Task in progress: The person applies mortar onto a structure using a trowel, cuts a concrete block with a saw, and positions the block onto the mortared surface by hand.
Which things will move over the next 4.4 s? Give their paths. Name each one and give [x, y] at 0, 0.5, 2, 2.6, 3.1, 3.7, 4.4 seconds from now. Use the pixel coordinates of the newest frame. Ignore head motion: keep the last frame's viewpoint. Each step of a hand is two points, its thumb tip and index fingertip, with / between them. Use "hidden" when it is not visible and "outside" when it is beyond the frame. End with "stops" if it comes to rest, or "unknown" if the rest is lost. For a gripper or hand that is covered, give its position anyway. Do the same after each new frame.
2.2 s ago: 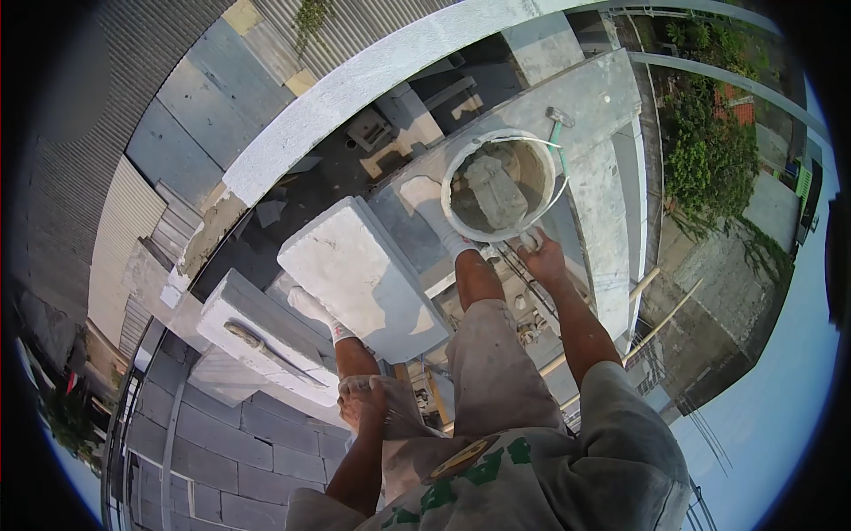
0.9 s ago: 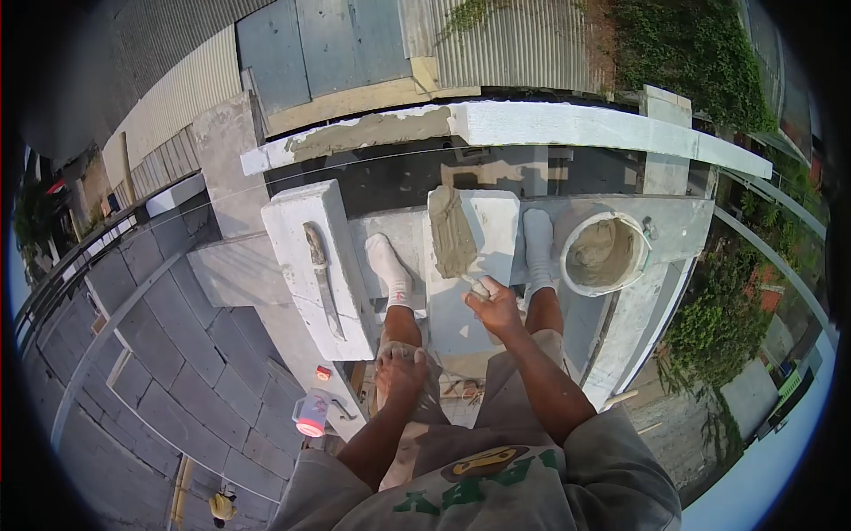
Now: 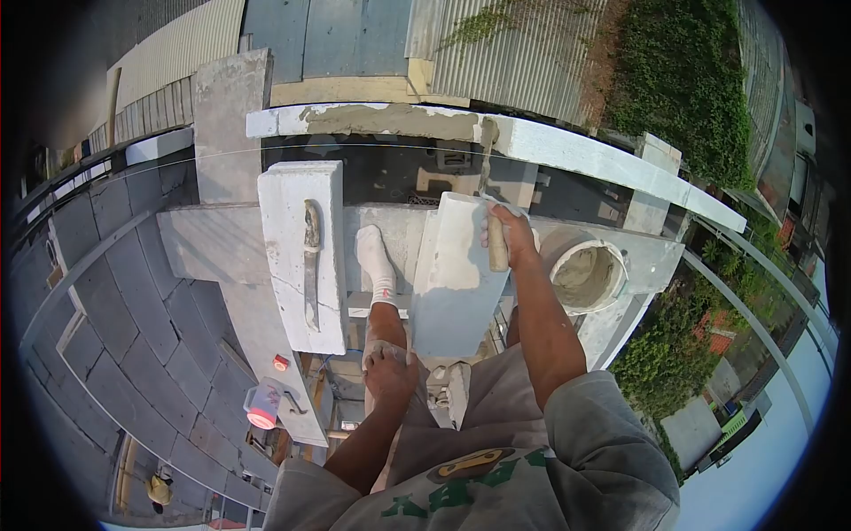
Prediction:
mortar trowel with wooden handle: [488, 189] [500, 199] [548, 225] [577, 286] [570, 287] stops
white concrete block: [459, 276] [459, 276] [459, 276] [459, 276] [459, 276] [472, 265] [447, 286]
left hand: [411, 355]/[385, 352] [414, 355]/[387, 351] [424, 354]/[396, 351] [432, 355]/[406, 351] [424, 333]/[399, 327] [444, 273]/[414, 278] [407, 268]/[416, 274]
right hand: [490, 205]/[487, 212] [509, 226]/[506, 231] [555, 265]/[548, 263] [578, 317]/[589, 317] [519, 284]/[525, 277] [488, 278]/[496, 273] [440, 283]/[474, 245]

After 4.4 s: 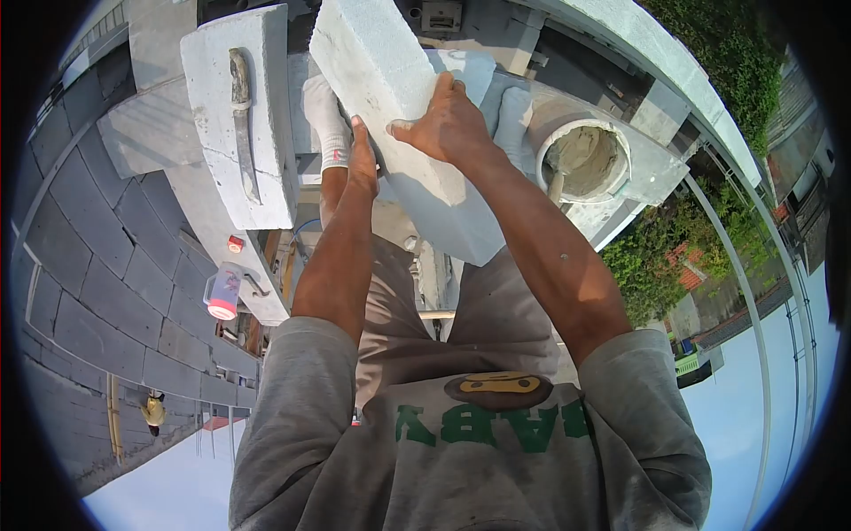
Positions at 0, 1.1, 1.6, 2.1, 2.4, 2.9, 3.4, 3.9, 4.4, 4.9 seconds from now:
white concrete block: [406, 139] [391, 160] [251, 221] [222, 233] [191, 228] [195, 227] [224, 204] [200, 239] [190, 222] [184, 222]
long machete-like saw blade: [243, 125] [243, 125] [243, 125] [243, 125] [243, 125] [233, 130] [293, 113] [151, 183] [171, 188] [166, 183]
left hand: [354, 117]/[370, 128] [371, 195]/[414, 180] [252, 264]/[185, 263] [243, 316]/[177, 309] [236, 301]/[200, 296] [233, 278]/[216, 287] [267, 244]/[249, 256] [194, 195]/[163, 224] [189, 194]/[165, 216] [184, 204]/[166, 226]
right hand: [390, 132]/[445, 86] [392, 226]/[402, 104] [295, 272]/[234, 179] [215, 307]/[204, 296] [203, 297]/[191, 288] [243, 101]/[231, 96] [353, 86]/[345, 64] [177, 164]/[173, 150] [183, 148]/[177, 138] [174, 142]/[171, 133]

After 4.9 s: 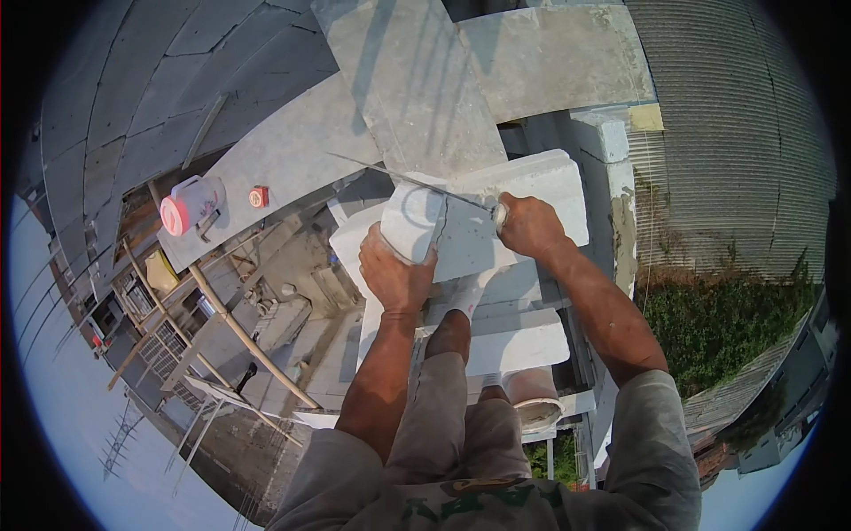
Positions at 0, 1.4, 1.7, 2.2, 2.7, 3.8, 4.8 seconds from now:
white concrete block: [406, 259] [398, 263] [397, 270] [378, 290] [375, 294] [384, 278] [386, 267]
long machete-like saw blade: [420, 185] [378, 167] [382, 173] [362, 155] [386, 167] [399, 179] [405, 162]
right hand: [505, 225]/[506, 208] [482, 217]/[484, 200] [484, 212]/[485, 195] [470, 219]/[475, 204] [478, 224]/[484, 208] [479, 208]/[482, 202] [479, 199]/[483, 192]

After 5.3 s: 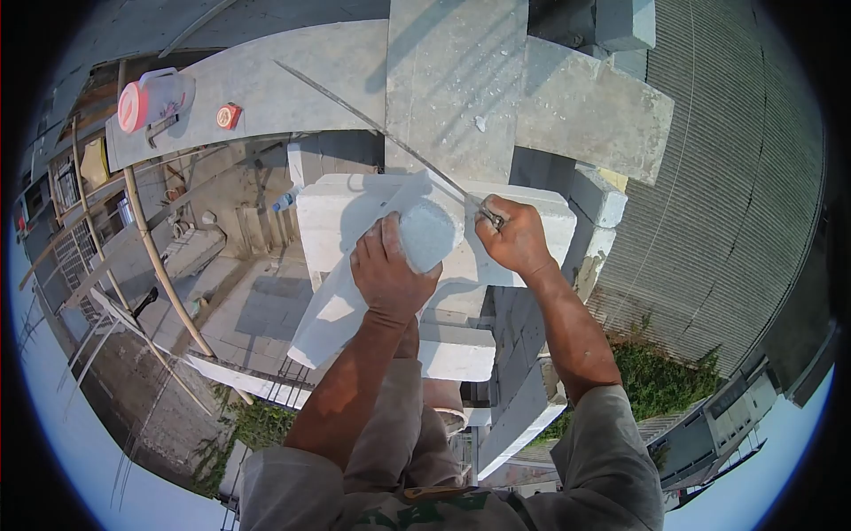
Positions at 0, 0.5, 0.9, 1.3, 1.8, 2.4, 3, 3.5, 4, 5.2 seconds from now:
white concrete block: [383, 265] [384, 264] [384, 265] [385, 263] [387, 264] [386, 258] [390, 269] [400, 272] [392, 276] [384, 263]
long machete-like saw blade: [396, 141] [412, 158] [398, 153] [392, 112] [395, 143] [438, 173] [417, 159] [488, 188] [494, 258] [411, 145]
right hand: [478, 221]/[480, 212] [475, 222]/[479, 213] [477, 223]/[482, 214] [479, 213]/[482, 204] [477, 216]/[480, 209] [490, 222]/[496, 215] [481, 216]/[486, 211] [525, 263]/[535, 254] [541, 300]/[540, 312] [478, 198]/[490, 222]

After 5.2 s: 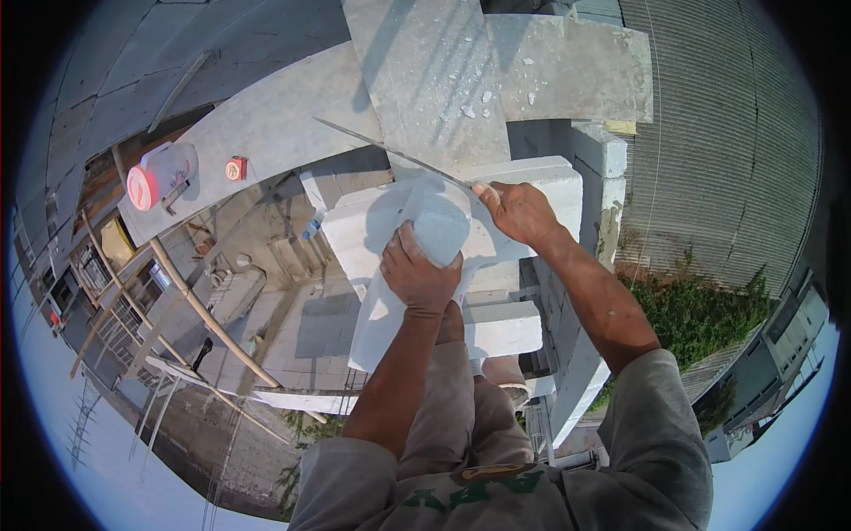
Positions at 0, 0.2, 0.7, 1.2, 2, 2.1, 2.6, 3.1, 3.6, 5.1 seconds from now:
white concrete block: [410, 265] [409, 264] [413, 263] [412, 264] [423, 270] [422, 271] [424, 274] [426, 291] [423, 278] [413, 264]
long machete-like saw blade: [406, 157] [422, 160] [414, 150] [411, 132] [446, 159] [419, 152] [506, 187] [526, 286] [545, 245] [463, 144]
left hand: [450, 247]/[406, 219] [449, 246]/[406, 221] [450, 246]/[406, 220] [450, 246]/[406, 219] [449, 249]/[408, 224] [452, 246]/[410, 220] [452, 246]/[405, 221] [452, 247]/[399, 226] [451, 243]/[398, 224] [399, 347]/[362, 317]
right hand: [477, 187]/[496, 204] [475, 186]/[500, 200] [483, 185]/[497, 195] [494, 186]/[502, 193] [515, 206]/[517, 209] [511, 207]/[510, 205] [532, 238]/[541, 244] [547, 318]/[559, 318] [542, 285]/[557, 277] [410, 269]/[396, 263]

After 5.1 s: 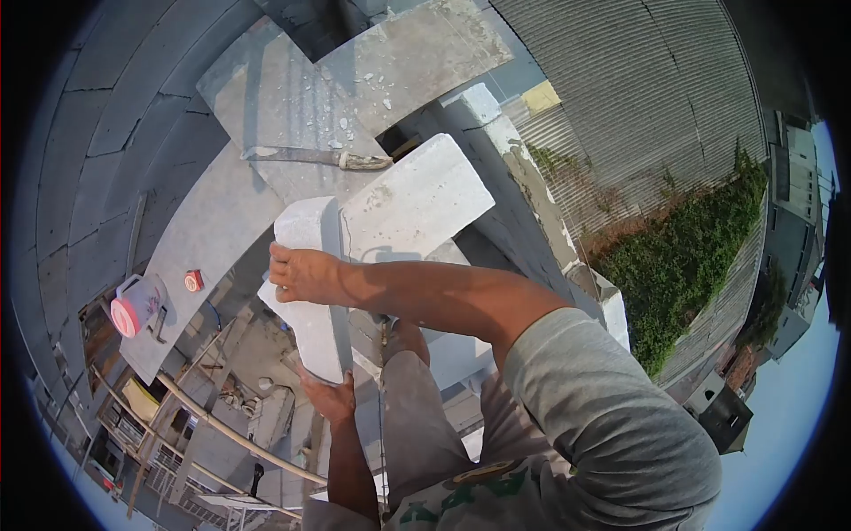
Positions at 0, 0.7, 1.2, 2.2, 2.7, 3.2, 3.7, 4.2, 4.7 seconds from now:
white concrete block: [316, 285] [613, 281] [613, 220] [586, 222] [586, 224] [584, 223] [571, 204] [578, 222] [575, 221]
left hand: [351, 377]/[301, 357] [531, 285]/[621, 226] [578, 167]/[625, 161] [547, 182]/[588, 171] [547, 183]/[589, 173] [590, 170]/[609, 143] [506, 132]/[502, 112] [508, 124]/[507, 115] [509, 121]/[506, 117]
right hand: [302, 286]/[290, 286] [630, 317]/[659, 280] [609, 265]/[637, 252] [586, 267]/[610, 254] [584, 264]/[608, 250] [580, 263]/[607, 246] [580, 265]/[608, 246] [616, 284]/[617, 274] [610, 285]/[615, 275]

